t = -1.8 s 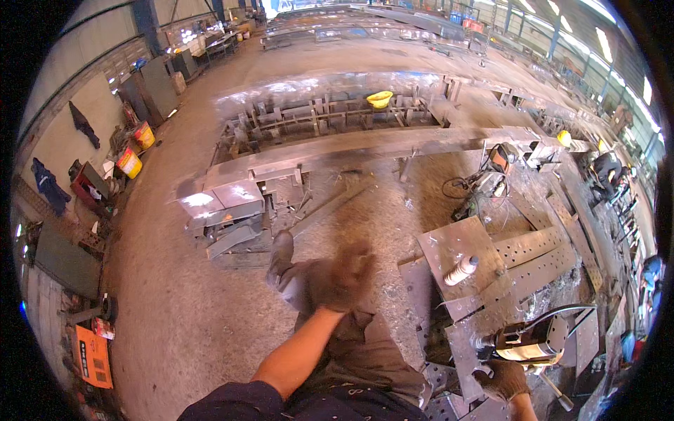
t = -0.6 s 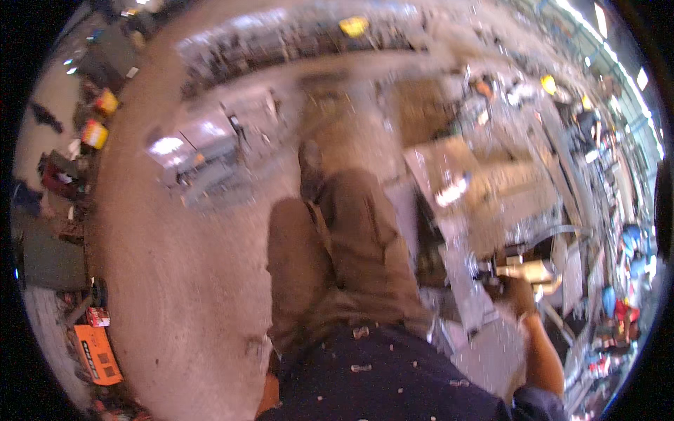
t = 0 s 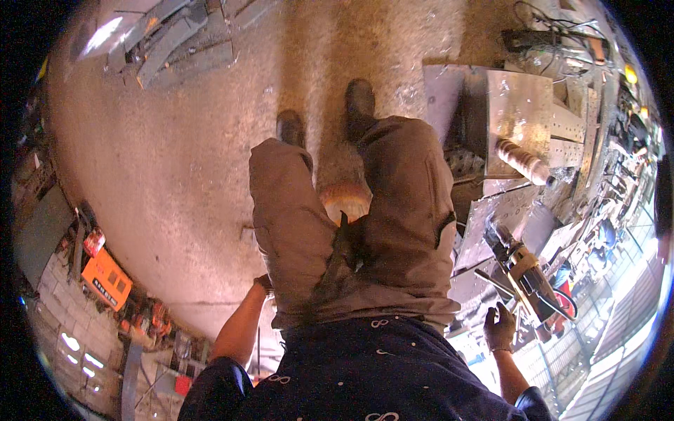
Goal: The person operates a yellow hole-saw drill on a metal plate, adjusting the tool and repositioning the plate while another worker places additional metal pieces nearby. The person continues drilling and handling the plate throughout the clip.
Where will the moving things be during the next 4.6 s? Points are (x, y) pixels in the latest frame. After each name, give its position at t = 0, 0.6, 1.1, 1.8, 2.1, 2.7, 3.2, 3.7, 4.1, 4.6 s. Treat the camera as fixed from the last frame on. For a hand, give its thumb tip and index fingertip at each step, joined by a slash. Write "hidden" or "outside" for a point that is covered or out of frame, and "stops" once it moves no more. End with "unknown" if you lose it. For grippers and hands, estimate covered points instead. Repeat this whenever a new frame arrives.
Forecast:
yellow magnetic drill: (527, 276) (527, 276) (527, 276) (527, 276) (527, 276) (527, 276) (527, 276) (537, 262) (540, 217) (537, 209)
thin flat metal strip: hidden hidden hidden (501, 188) (501, 188) (502, 184) (516, 225) (509, 277) (502, 274) (499, 265)
left hand: (278, 257)/(277, 258) (284, 283)/(283, 286) (262, 254)/(261, 254) (231, 197)/(219, 177) (463, 210)/(461, 183) (480, 177)/(476, 159) (471, 226)/(472, 219) (460, 267)/(463, 255) (458, 261)/(458, 255) (459, 257)/(458, 252)
right hand: (492, 309)/(498, 304) (492, 315)/(498, 309) (493, 315)/(499, 308) (490, 305)/(502, 294) (504, 303)/(513, 301) (496, 300)/(506, 294) (499, 297)/(506, 296) (535, 342)/(544, 346) (505, 290)/(516, 293) (491, 262)/(505, 265)

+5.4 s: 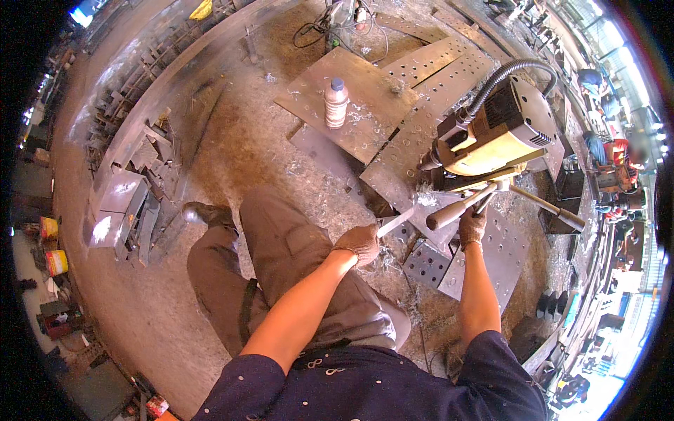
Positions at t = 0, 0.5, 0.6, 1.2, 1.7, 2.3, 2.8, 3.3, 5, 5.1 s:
yellow magnetic drill: (497, 132) (497, 139) (498, 142) (497, 145) (501, 146) (498, 144) (505, 156) (518, 168) (466, 150) (480, 150)
thin flat metal strip: (395, 223) (381, 233) (379, 215) (390, 213) (412, 209) (367, 201) (365, 189) (374, 148) hidden hidden
left hand: (376, 238)/(372, 234) (359, 242)/(352, 240) (355, 226)/(347, 224) (357, 229)/(353, 226) (370, 222)/(369, 219) (337, 218)/(334, 217) (338, 209)/(334, 211) (362, 174)/(357, 176) (502, 120)/(497, 81) (526, 141)/(525, 98)
right hand: (470, 206)/(483, 192) (462, 205)/(473, 193) (463, 208)/(473, 195) (465, 208)/(466, 199) (469, 208)/(470, 199) (468, 205)/(466, 197) (468, 207)/(466, 200) (471, 211)/(471, 204) (498, 213)/(498, 206) (506, 213)/(507, 206)

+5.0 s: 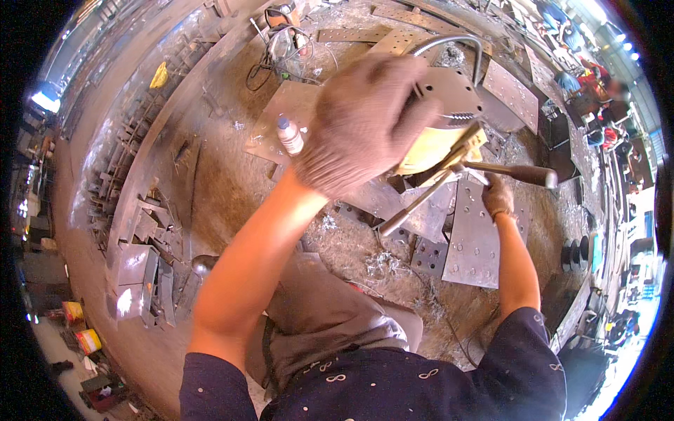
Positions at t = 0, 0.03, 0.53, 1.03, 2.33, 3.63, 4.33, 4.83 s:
yellow magnetic drill: (437, 132) (443, 129) (414, 108) (431, 127) (372, 130) (370, 140) (373, 145) (371, 148)
left hand: (414, 103)/(397, 65) (449, 113)/(435, 68) (450, 102)/(442, 45) (464, 142)/(421, 82) (389, 116)/(367, 56) (382, 133)/(359, 76) (383, 143)/(360, 82) (385, 142)/(358, 83)
right hand: (484, 185)/(483, 177) (492, 181)/(491, 174) (480, 202)/(481, 194) (466, 157)/(483, 144) (460, 187)/(464, 174) (447, 193)/(452, 179) (470, 184)/(472, 169) (474, 179)/(475, 164)

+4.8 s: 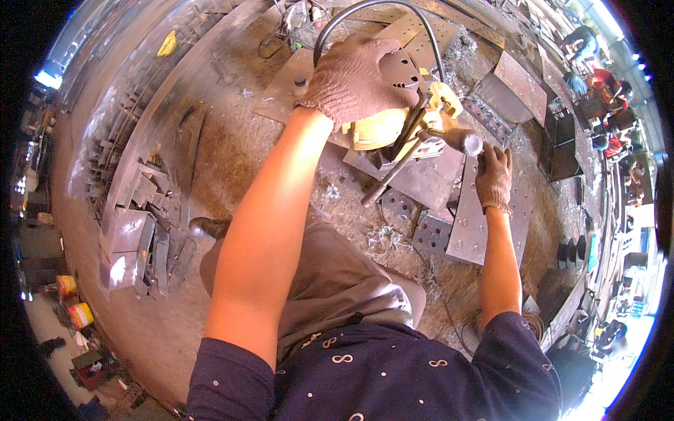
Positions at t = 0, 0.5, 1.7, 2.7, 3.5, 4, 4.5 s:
right hand: (484, 157)/(485, 143) (487, 160)/(488, 145) (484, 134)/(485, 145) (484, 133)/(469, 131) (484, 132)/(468, 133) (484, 131)/(468, 131) (483, 137)/(472, 139)

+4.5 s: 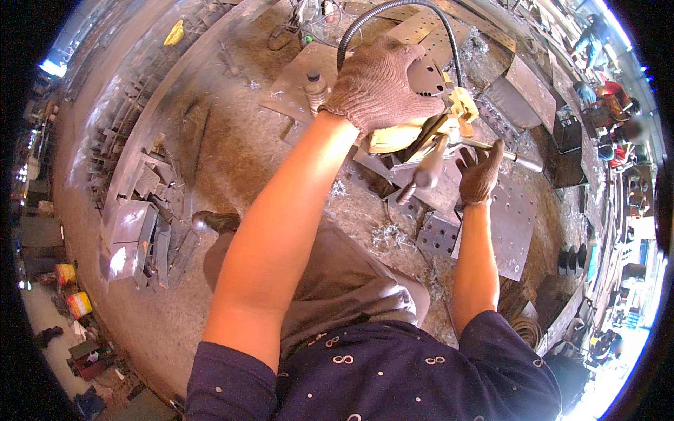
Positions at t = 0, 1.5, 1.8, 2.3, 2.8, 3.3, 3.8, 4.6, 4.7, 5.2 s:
yellow magnetic drill: (413, 121) (365, 117) (419, 116) (418, 120) (413, 117) (398, 118) stops
plastic bottle with blue cap: (316, 92) (316, 92) (316, 92) (316, 92) (316, 92) (316, 92) (332, 92) (288, 165) (306, 166) (299, 167)
thin flat metal strip: hidden (360, 120) (355, 139) (414, 207) (418, 197) hidden hidden hidden hidden hidden
left hand: (433, 100)/(412, 50) (433, 95)/(420, 66) (440, 102)/(418, 65) (434, 101)/(411, 49) (434, 104)/(411, 54) (358, 124)/(350, 93) (170, 250)/(172, 246) (265, 164)/(281, 156) (265, 162)/(283, 154) (280, 157)/(282, 156)
right hand: (498, 144)/(485, 144) (333, 155)/(344, 154) (359, 210)/(363, 209) (433, 232)/(427, 226) (441, 215)/(442, 200) (328, 191)/(336, 172) (326, 70)/(334, 60) (339, 148)/(336, 150) (340, 155)/(334, 159) (432, 197)/(432, 190)

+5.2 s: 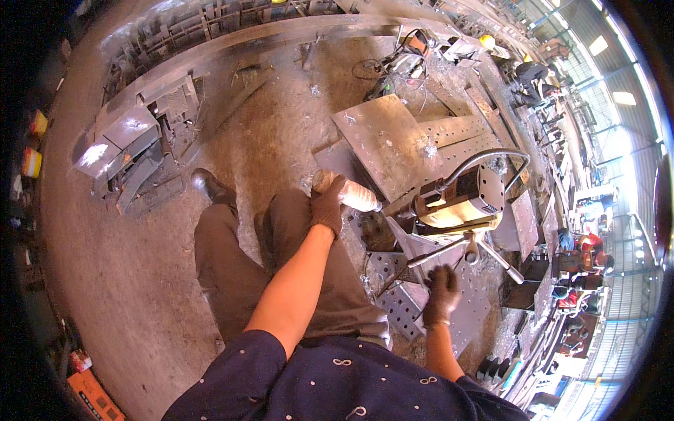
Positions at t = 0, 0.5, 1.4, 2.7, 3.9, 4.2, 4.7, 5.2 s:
plastic bottle with blue cap: (349, 193) (350, 191) (360, 186) (365, 187) stops
left hand: (336, 175)/(332, 173) (342, 177)/(334, 173) (329, 168)/(341, 170) (334, 169)/(347, 170) (335, 167)/(349, 169) (335, 167)/(348, 169) (335, 167)/(349, 170) (347, 166)/(358, 170)
right hand: (440, 268)/(439, 262) (462, 249)/(460, 230) (420, 270)/(419, 253) (420, 267)/(418, 253) (412, 266)/(414, 253) (411, 265)/(414, 253) (411, 265)/(414, 252) (410, 264)/(411, 246)

